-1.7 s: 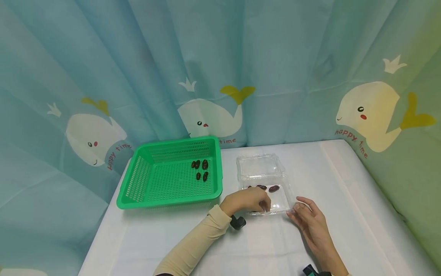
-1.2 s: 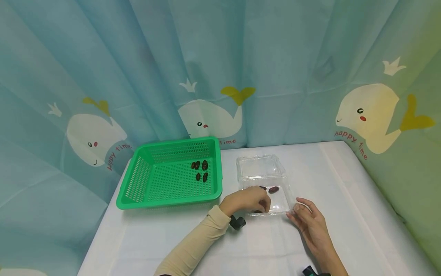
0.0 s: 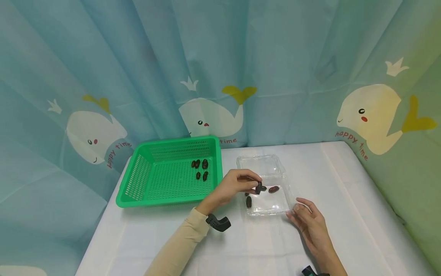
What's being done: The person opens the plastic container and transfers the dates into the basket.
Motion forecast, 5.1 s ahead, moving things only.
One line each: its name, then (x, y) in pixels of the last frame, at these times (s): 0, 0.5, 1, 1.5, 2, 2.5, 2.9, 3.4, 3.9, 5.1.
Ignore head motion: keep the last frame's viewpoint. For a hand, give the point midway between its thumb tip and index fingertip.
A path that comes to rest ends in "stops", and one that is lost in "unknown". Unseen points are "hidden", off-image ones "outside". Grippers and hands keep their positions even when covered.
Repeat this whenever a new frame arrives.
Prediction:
dark brown date: (258, 188) (243, 179) (226, 167) (205, 158) (192, 156) (185, 160) (185, 163) stops
left hand: (260, 184) (243, 176) (225, 164) (202, 154) (189, 153) (184, 156) (185, 160) (187, 162) (187, 157) (212, 157)

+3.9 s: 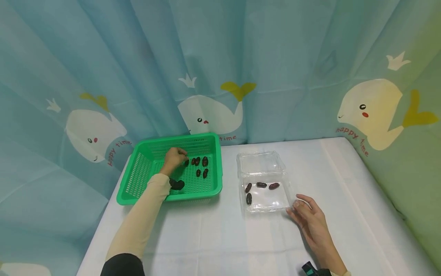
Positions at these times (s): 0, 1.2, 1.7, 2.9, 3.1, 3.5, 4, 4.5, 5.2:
left hand: (187, 155) (211, 155) (242, 173) (273, 185) (273, 185) (273, 188) (273, 187) (272, 188) (266, 192)

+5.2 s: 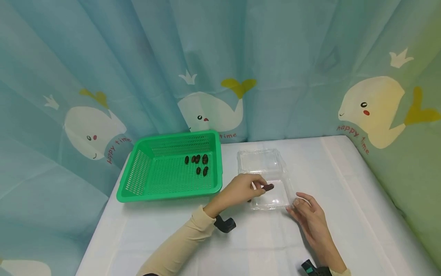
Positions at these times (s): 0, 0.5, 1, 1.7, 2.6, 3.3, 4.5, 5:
reddish-brown date: (268, 187) (242, 171) (216, 155) (189, 151) (180, 158) (182, 160) hidden (181, 160)
left hand: (267, 190) (241, 174) (214, 159) (188, 153) (180, 162) (178, 163) (204, 157) (229, 165)

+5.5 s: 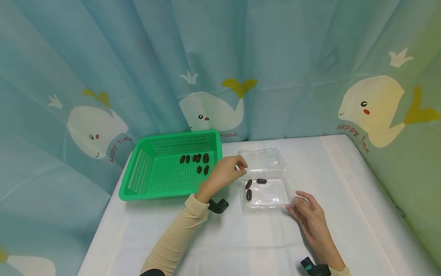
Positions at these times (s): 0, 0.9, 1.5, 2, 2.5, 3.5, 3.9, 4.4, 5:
dark brown date: (262, 181) (262, 181) hidden hidden hidden (269, 188) (267, 189) (256, 187) (237, 173)
left hand: (246, 171) (262, 185) (264, 187) (263, 187) (265, 189) (271, 188) (271, 192) (259, 191) (240, 176)

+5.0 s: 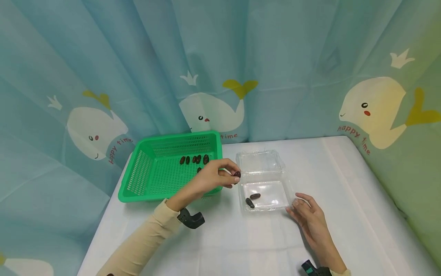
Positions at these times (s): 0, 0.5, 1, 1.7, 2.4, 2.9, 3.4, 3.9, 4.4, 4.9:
dark brown date: (237, 175) (217, 164) (204, 160) (195, 166) (193, 171) stops
left hand: (240, 178) (218, 166) (203, 160) (194, 164) (192, 170) (192, 168) (188, 153) (192, 149) (218, 165) (244, 184)

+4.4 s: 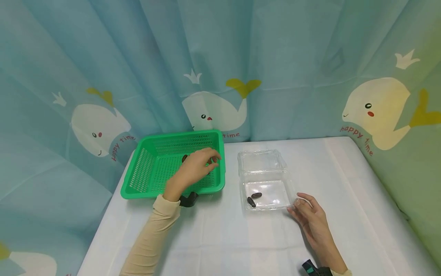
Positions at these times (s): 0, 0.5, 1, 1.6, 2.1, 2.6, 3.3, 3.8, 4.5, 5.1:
dark brown date: (256, 195) (256, 195) hidden hidden hidden hidden (260, 188) (251, 181) (218, 167) (207, 165)
left hand: (220, 163) (246, 183) (263, 201) (261, 203) (259, 195) (260, 192) (263, 191) (255, 182) (220, 166) (207, 162)

